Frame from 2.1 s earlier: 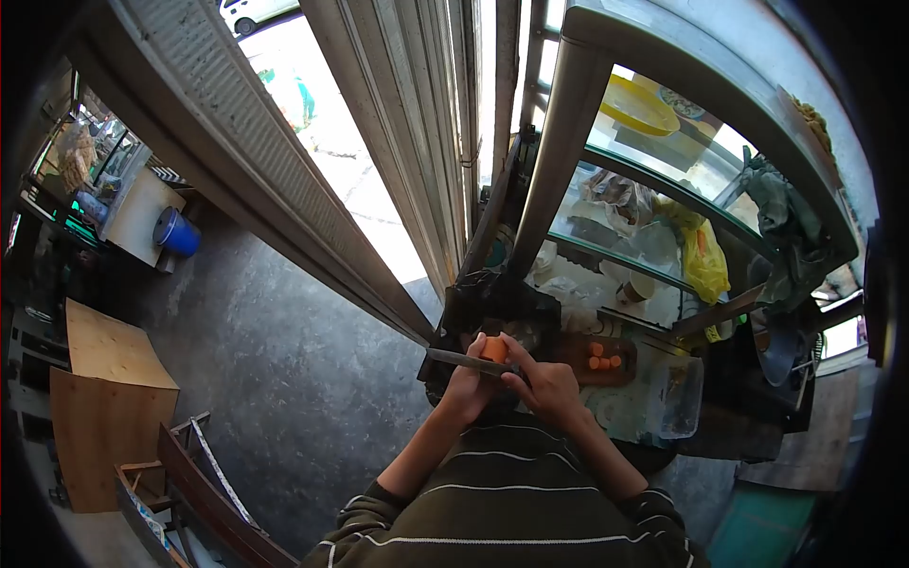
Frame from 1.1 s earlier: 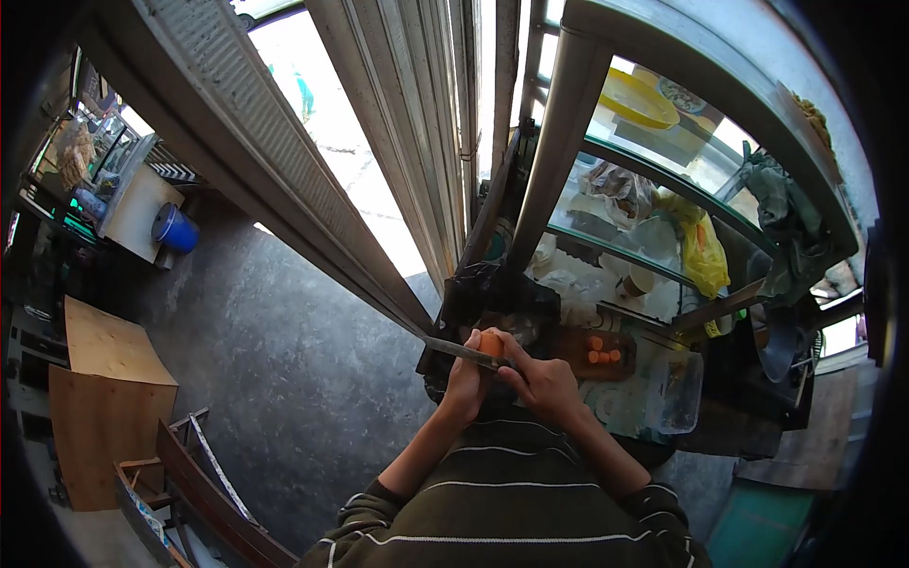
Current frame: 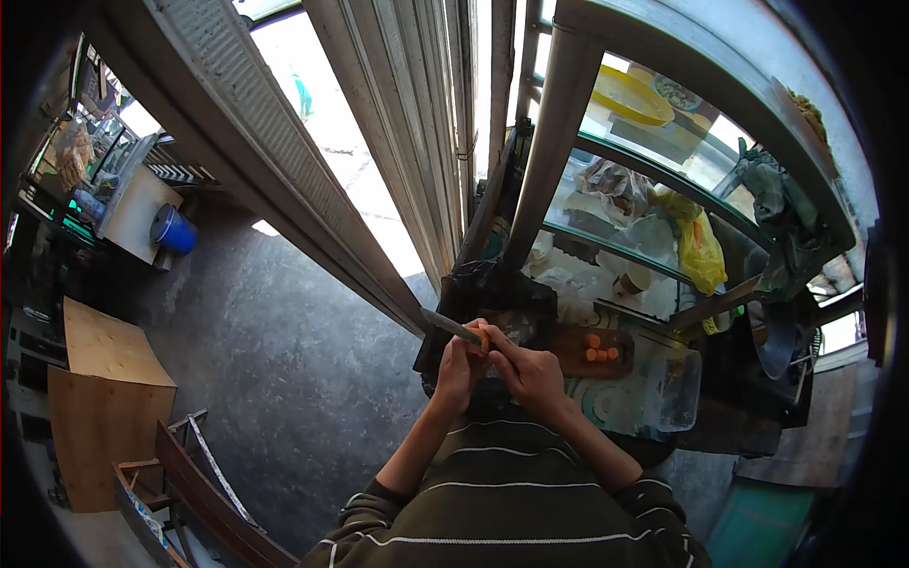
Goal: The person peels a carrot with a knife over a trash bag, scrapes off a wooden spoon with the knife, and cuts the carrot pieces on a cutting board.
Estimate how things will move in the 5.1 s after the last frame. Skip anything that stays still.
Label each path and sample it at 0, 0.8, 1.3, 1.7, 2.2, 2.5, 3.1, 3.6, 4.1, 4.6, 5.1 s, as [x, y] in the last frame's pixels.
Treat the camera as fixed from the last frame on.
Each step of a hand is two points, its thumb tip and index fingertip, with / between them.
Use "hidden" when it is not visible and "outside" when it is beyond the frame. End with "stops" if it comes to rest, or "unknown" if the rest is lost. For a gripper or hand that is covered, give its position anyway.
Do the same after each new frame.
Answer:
kitchen knife: [466, 334] [481, 304] [455, 347] [457, 345] [458, 344] [456, 344] [456, 341] [465, 323] [466, 319] [457, 330] [473, 309]
left hand: [461, 325]/[486, 324] [445, 319]/[477, 329] [449, 317]/[477, 329] [452, 318]/[476, 329] [454, 318]/[475, 327] [453, 320]/[474, 329] [451, 324]/[474, 329] [456, 330]/[478, 330] [454, 321]/[474, 323] stops
right hand: [492, 357]/[488, 322] [504, 339]/[498, 308] [481, 361]/[485, 313] [482, 362]/[484, 316] [484, 360]/[486, 316] [481, 361]/[484, 316] [481, 357]/[482, 318] [488, 348]/[485, 317] [496, 336]/[488, 305] [485, 351]/[481, 314] [496, 337]/[486, 314]

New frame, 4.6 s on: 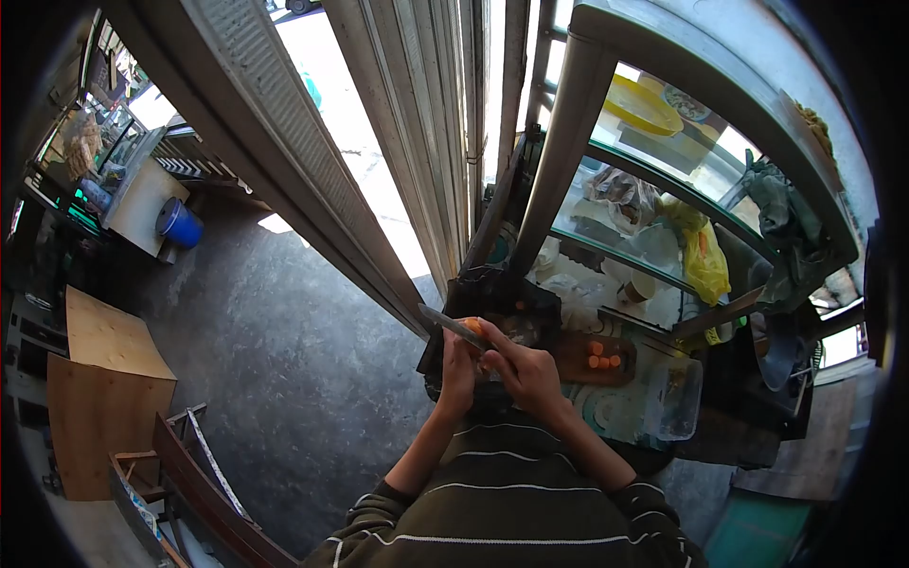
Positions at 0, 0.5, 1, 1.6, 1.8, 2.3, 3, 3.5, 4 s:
thick orange carrot piece: [472, 331] [480, 338] [471, 332] [472, 335] [471, 335] [471, 335] [468, 337] [473, 342] [472, 350]
kitchen knife: [463, 332] [480, 312] [479, 313] [457, 346] [455, 346] [457, 346] [457, 338] stops

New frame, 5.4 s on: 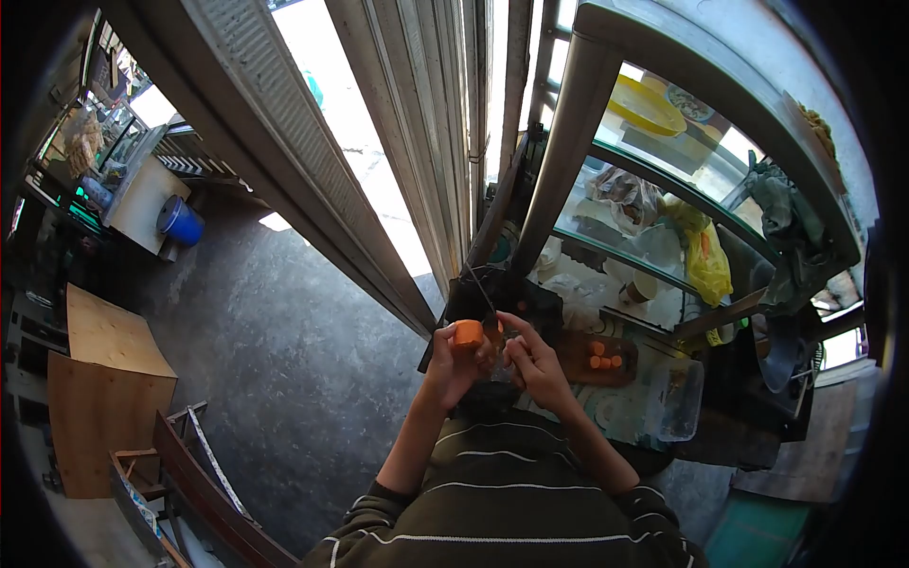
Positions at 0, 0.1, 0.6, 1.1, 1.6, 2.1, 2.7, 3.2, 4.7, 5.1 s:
kitchen knife: [489, 302] [485, 306] [457, 342] [459, 342] [459, 346] [461, 342] [466, 334] [469, 336] [483, 313] [485, 313]
right hand: [513, 340]/[504, 312] [508, 344]/[499, 313] [490, 361]/[492, 316] [489, 363]/[490, 318] [488, 367]/[490, 321] [488, 366]/[489, 323] [491, 360]/[490, 324] [500, 361]/[493, 326] [508, 348]/[501, 318] [510, 343]/[505, 316]

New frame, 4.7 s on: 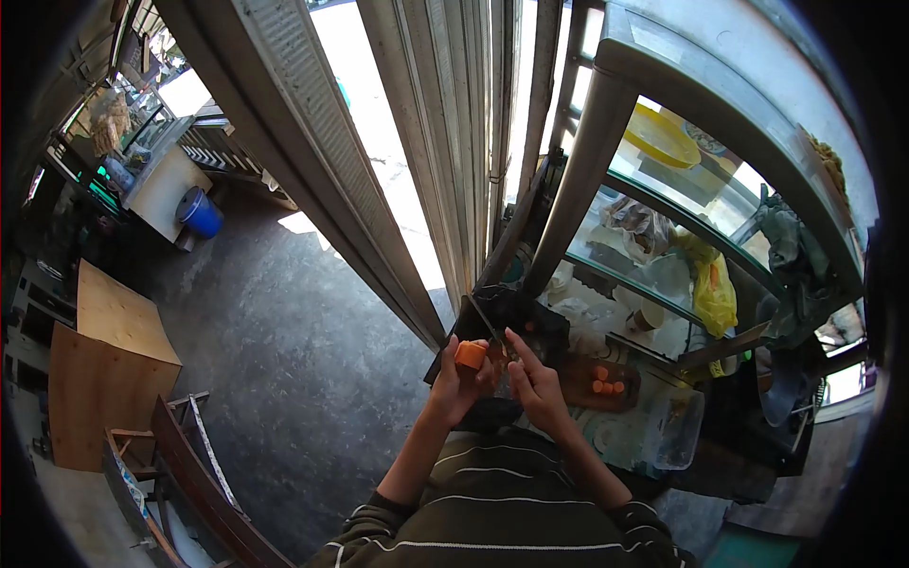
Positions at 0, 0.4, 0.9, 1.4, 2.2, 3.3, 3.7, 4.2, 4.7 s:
thick orange carrot piece: [470, 355] [480, 352] [490, 345] [483, 346] [481, 350] [483, 355] [489, 354] [481, 341] [492, 345]
kitchen knife: [491, 329] [493, 329] [473, 352] [471, 351] [467, 356] [468, 346] [480, 331] [490, 335] [474, 350]
left hand: [455, 337]/[488, 346] [464, 335]/[493, 344] [471, 332]/[497, 341] [467, 334]/[490, 339] [466, 337]/[488, 342] [469, 340]/[491, 341] [469, 334]/[494, 335] [465, 323]/[496, 333] [478, 330]/[499, 338]
right hand: [513, 365]/[508, 335] [515, 360]/[512, 334] [500, 371]/[508, 326] [496, 371]/[499, 327] [490, 379]/[497, 337] [499, 371]/[495, 338] [502, 365]/[499, 335] [521, 354]/[517, 329] [503, 371]/[510, 326]

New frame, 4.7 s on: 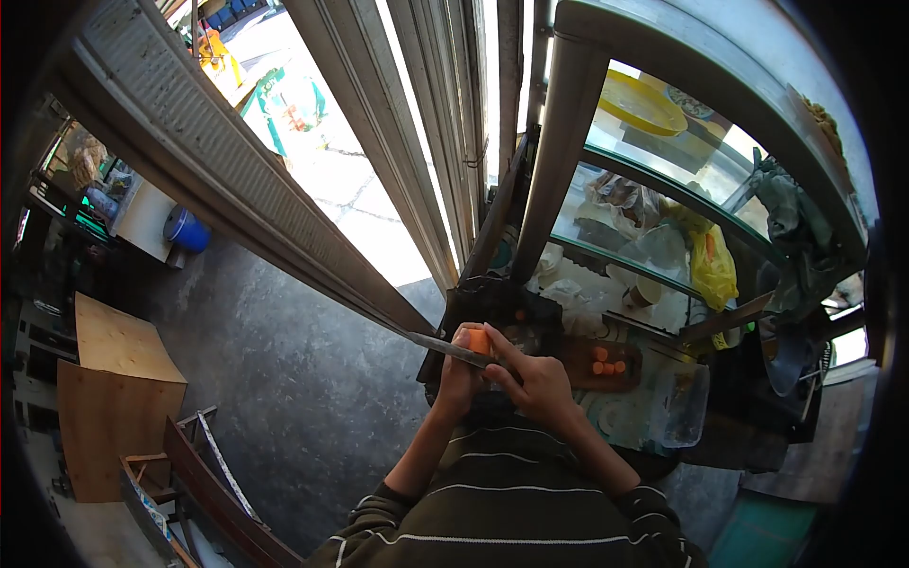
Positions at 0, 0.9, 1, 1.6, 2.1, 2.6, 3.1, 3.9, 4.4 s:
thick orange carrot piece: [477, 342] [473, 345] [471, 345] [469, 352] [472, 360] [469, 357] [459, 343] [466, 347] [475, 347]
kitchen knife: [457, 351] [456, 354] [454, 355] [453, 349] [458, 340] [452, 344] [481, 321] [466, 331] [456, 357]
left hand: [461, 328]/[485, 334] [457, 331]/[479, 340] [456, 331]/[477, 339] [471, 342]/[474, 345] [467, 347]/[476, 349] [459, 343]/[474, 345] [445, 329]/[471, 342] [451, 333]/[474, 333] [461, 336]/[477, 341]
right hand: [490, 370]/[493, 322] [486, 374]/[488, 327] [483, 373]/[486, 327] [480, 376]/[483, 330] [487, 368]/[483, 330] [486, 371]/[479, 336] [507, 344]/[495, 323] [494, 365]/[487, 332] [489, 373]/[493, 325]

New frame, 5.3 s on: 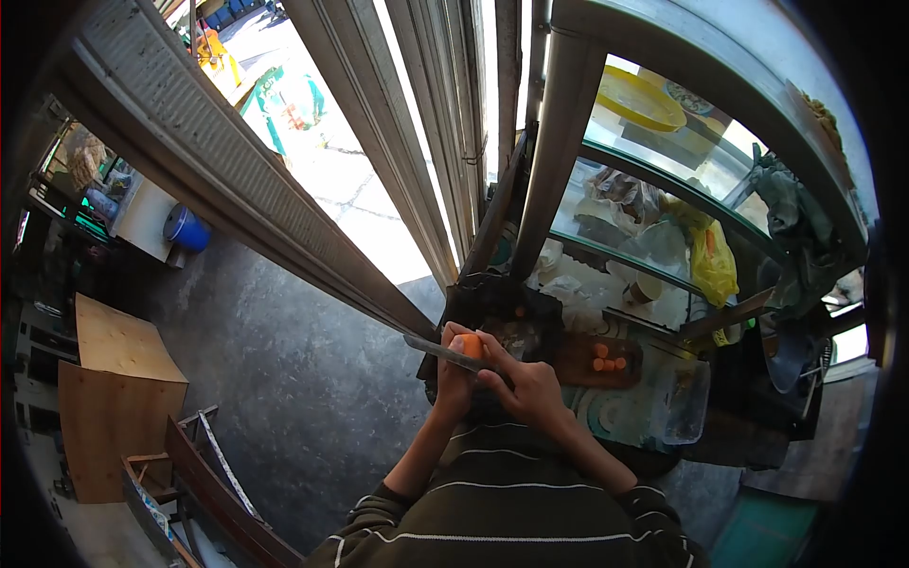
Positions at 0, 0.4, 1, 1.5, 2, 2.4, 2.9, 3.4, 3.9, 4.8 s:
kitchen knife: [453, 356] [456, 353] [460, 340] [484, 311] [482, 320] [473, 334] [454, 359] [454, 357] [453, 353] [458, 348]
right hand: [483, 376]/[484, 330] [486, 373]/[487, 329] [491, 369]/[485, 333] [505, 346]/[485, 332] [508, 346]/[505, 335] [503, 357]/[503, 326] [484, 377]/[487, 332] [483, 377]/[487, 332] [482, 376]/[483, 334] [490, 372]/[480, 341]

